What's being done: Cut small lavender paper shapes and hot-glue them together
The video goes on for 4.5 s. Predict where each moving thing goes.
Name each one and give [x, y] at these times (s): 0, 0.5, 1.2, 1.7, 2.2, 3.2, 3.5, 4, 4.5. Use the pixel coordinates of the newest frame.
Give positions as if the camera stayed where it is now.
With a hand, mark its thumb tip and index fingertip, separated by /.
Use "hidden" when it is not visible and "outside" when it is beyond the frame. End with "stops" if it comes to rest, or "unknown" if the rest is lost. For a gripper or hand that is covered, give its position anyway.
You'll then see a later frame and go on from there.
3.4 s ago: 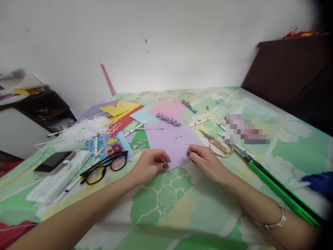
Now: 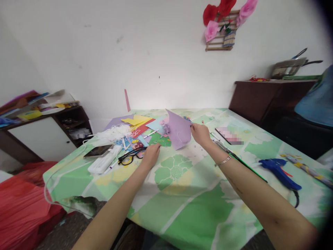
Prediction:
lavender paper sheet: [180, 130] [177, 122] [179, 129] [152, 146] [152, 147] [152, 147] [152, 147] [152, 145] [152, 144]
right hand: [188, 129]/[191, 126] [193, 118]/[196, 115] [200, 131]/[199, 131] [176, 135]/[177, 134] [181, 128]/[183, 126] [186, 170]/[185, 172] [192, 167]/[194, 175] [188, 149]/[188, 148] [178, 134]/[179, 132]

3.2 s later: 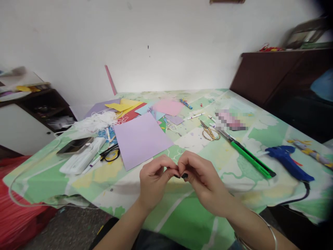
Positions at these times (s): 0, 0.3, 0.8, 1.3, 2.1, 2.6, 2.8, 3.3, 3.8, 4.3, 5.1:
lavender paper sheet: [142, 140] [142, 140] [141, 136] [140, 136] [171, 138] [171, 138] [172, 141] [170, 143] [171, 143] [171, 143] [171, 140]
left hand: [179, 167]/[178, 175] [165, 154]/[164, 148] [154, 154]/[154, 155] [145, 158]/[147, 155] [186, 161]/[188, 162] [182, 162]/[183, 163] [170, 163]/[174, 164] [158, 166]/[161, 168] [155, 163]/[154, 168] [154, 164]/[153, 169] [160, 165]/[180, 158]
right hand: [184, 173]/[183, 178] [193, 170]/[195, 181] [185, 139]/[186, 138] [173, 121]/[174, 118] [201, 103]/[202, 99] [191, 161]/[188, 163] [194, 158]/[191, 162] [200, 153]/[200, 155] [198, 152]/[203, 154] stops

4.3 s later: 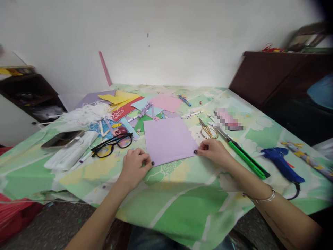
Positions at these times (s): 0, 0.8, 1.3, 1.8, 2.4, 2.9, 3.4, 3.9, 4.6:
left hand: [150, 161]/[149, 166] [157, 163]/[178, 156] [176, 170]/[181, 161] [177, 175]/[179, 162] [166, 178]/[174, 162] [150, 182]/[158, 166] [160, 183]/[164, 166] [162, 181]/[171, 165] [143, 183]/[155, 170]
right hand: [196, 151]/[202, 154] [196, 151]/[201, 152] [188, 171]/[181, 162] [188, 171]/[181, 160] [191, 170]/[183, 159] [195, 169]/[189, 157] [189, 170]/[182, 161] [182, 176]/[175, 163] [203, 167]/[199, 157]

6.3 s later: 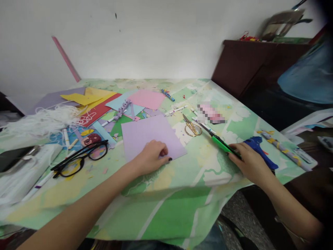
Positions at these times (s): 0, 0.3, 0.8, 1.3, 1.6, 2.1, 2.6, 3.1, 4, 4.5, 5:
lavender paper sheet: [151, 139] [151, 139] [160, 144] stops
green utility knife: [221, 144] [241, 156] [232, 177] [231, 172] [229, 171] [232, 176] [230, 173] [231, 176] [228, 176] [229, 178] [225, 177]
left hand: [167, 158]/[166, 157] [170, 156]/[173, 158] [175, 168]/[177, 172] [178, 169]/[178, 166] [187, 169]/[193, 157] [187, 165]/[198, 159] [188, 166]/[195, 154] [189, 164]/[196, 155] [189, 162]/[196, 155] stops
right hand: [229, 153]/[228, 149] [250, 170]/[248, 159] [245, 188]/[242, 177] [245, 179]/[240, 170] [243, 176]/[237, 169] [248, 181]/[241, 173] [245, 181]/[240, 172] [246, 182]/[241, 175] [244, 182]/[238, 175] [243, 183]/[238, 176] [241, 185]/[235, 178]

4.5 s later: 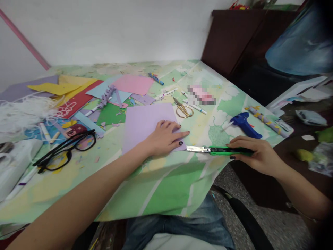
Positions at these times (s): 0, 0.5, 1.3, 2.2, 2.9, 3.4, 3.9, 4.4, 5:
green utility knife: [219, 151] [216, 151] [213, 151] [213, 150] [212, 153] [212, 155] [221, 156] [214, 154] [208, 154]
left hand: [181, 142]/[189, 134] [181, 142]/[189, 134] [181, 142]/[190, 133] [177, 147]/[185, 131] [178, 147]/[186, 122] [179, 147]/[186, 121] [178, 145]/[180, 142] [176, 148]/[174, 147] [176, 147]/[175, 147]
right hand: [232, 153]/[227, 147] [230, 155]/[225, 149] [227, 155]/[222, 149] [227, 153]/[222, 148] [226, 157]/[222, 151] [224, 159]/[221, 153] [235, 161]/[233, 154] [226, 160]/[224, 153] [220, 160]/[216, 153]

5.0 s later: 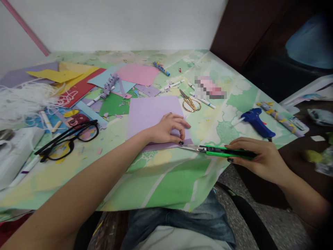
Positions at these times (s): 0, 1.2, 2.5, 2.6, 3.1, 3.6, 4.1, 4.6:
green utility knife: [217, 151] [210, 151] [214, 151] [212, 151] [209, 152] [206, 152] [206, 154] [213, 156]
left hand: [183, 142]/[181, 142] [183, 141]/[181, 141] [185, 140]/[187, 137] [185, 140]/[187, 137] [185, 140]/[187, 137] [185, 140]/[187, 137] [185, 140]/[187, 137] [186, 135]/[185, 136]
right hand: [230, 158]/[226, 150] [224, 157]/[221, 150] [226, 157]/[222, 150] [225, 157]/[220, 150] [222, 158]/[219, 151] [220, 158]/[215, 152] [218, 160]/[214, 153] [227, 162]/[225, 155]

